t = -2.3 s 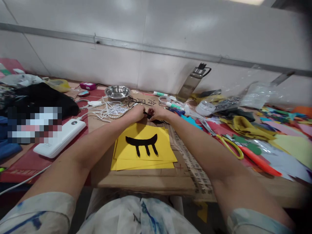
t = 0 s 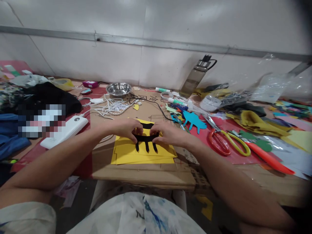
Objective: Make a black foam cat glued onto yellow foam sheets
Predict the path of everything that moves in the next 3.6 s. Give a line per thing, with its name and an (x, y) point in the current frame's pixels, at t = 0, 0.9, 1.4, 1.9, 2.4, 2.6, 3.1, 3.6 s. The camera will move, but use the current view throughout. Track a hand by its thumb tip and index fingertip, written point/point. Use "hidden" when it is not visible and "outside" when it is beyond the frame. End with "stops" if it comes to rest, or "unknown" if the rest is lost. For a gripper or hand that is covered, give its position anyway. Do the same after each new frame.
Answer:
black curved foam strip: (147, 125) (145, 125) (144, 123) (146, 117) (147, 121) stops
black foam cat body with legs and yellow back: (146, 139) (147, 132) stops
stack of yellow foam sheets: (143, 148) (143, 148) (143, 143) (149, 133) (146, 137) stops
left hand: (136, 142)/(140, 136) (136, 129)/(137, 119) (131, 166)/(151, 133) (141, 145)/(151, 128) (142, 118)/(140, 113) (143, 120)/(140, 117) (144, 115)/(140, 118) (145, 113)/(140, 119)
right hand: (153, 141)/(151, 137) (158, 133)/(158, 125) (147, 125)/(147, 115) (146, 122)/(145, 113) (147, 121)/(145, 112) (149, 120)/(148, 110) (158, 156)/(144, 128) (161, 138)/(155, 126)

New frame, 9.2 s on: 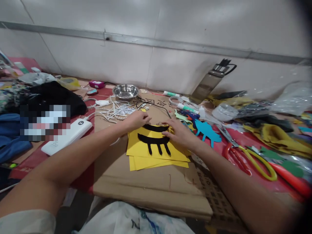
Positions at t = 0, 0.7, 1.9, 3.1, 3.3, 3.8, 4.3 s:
black curved foam strip: (156, 128) (156, 129) (156, 133) (159, 133) (158, 134) (163, 141) (163, 141)
left hand: (150, 119)/(147, 123) (145, 133)/(148, 127) (147, 142)/(151, 134) (146, 141)/(151, 135) (146, 141)/(151, 135) (144, 127)/(145, 123) (138, 135)/(138, 126)
right hand: (162, 132)/(160, 125) (162, 135)/(160, 127) (162, 142)/(159, 127) (169, 136)/(170, 134) (164, 144)/(163, 135) (169, 135)/(169, 128) (179, 159)/(172, 133)

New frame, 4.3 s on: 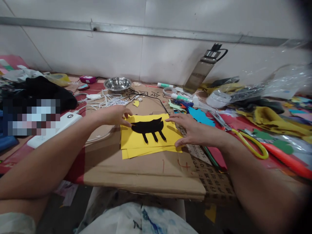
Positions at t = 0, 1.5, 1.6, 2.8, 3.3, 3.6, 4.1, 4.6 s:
left hand: (130, 126)/(131, 117) (133, 151)/(147, 120) (133, 151)/(147, 119) unknown
right hand: (173, 146)/(165, 122) (144, 114)/(143, 110) (144, 113)/(141, 111) unknown

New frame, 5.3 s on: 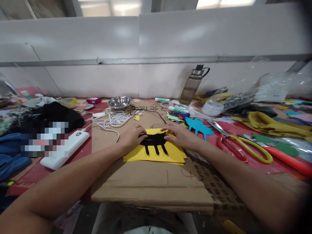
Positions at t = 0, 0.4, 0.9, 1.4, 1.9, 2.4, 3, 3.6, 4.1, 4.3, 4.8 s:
black curved foam strip: (155, 136) (153, 134) (156, 128) stops
black foam cat body with legs and yellow back: (154, 142) (154, 142) (155, 143) (154, 143) (153, 143) (154, 142) (157, 129) (147, 127) (154, 137) stops
left hand: (146, 135)/(146, 135) (144, 130)/(145, 131) (149, 139)/(147, 138) (148, 144)/(148, 139) (145, 146)/(146, 139) (145, 146)/(147, 139) (145, 126)/(145, 123) (146, 125)/(147, 121) (145, 133)/(144, 134) (143, 138)/(142, 139) (143, 138)/(139, 139)
right hand: (164, 137)/(159, 132) (162, 135)/(160, 133) (166, 129)/(164, 127) (166, 142)/(162, 139) (166, 142)/(163, 139) (166, 142)/(164, 140) (161, 122)/(161, 120) (157, 118)/(156, 115) (162, 137)/(162, 137) (165, 131)/(167, 132) (230, 112)/(229, 114)

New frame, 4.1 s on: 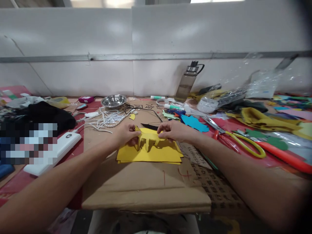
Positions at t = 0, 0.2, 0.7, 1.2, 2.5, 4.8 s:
blue hot glue gun: (174, 112) (174, 112) (174, 112) (174, 112) hidden (188, 100)
pale green foam cutout: (168, 115) (168, 115) (168, 115) (168, 115) hidden (162, 112)
left hand: (141, 133)/(140, 134) (139, 138)/(138, 139) (139, 138)/(134, 139) stops
right hand: (158, 136)/(158, 136) (161, 130)/(163, 131) (225, 108)/(223, 110) (193, 107)/(192, 109) unknown

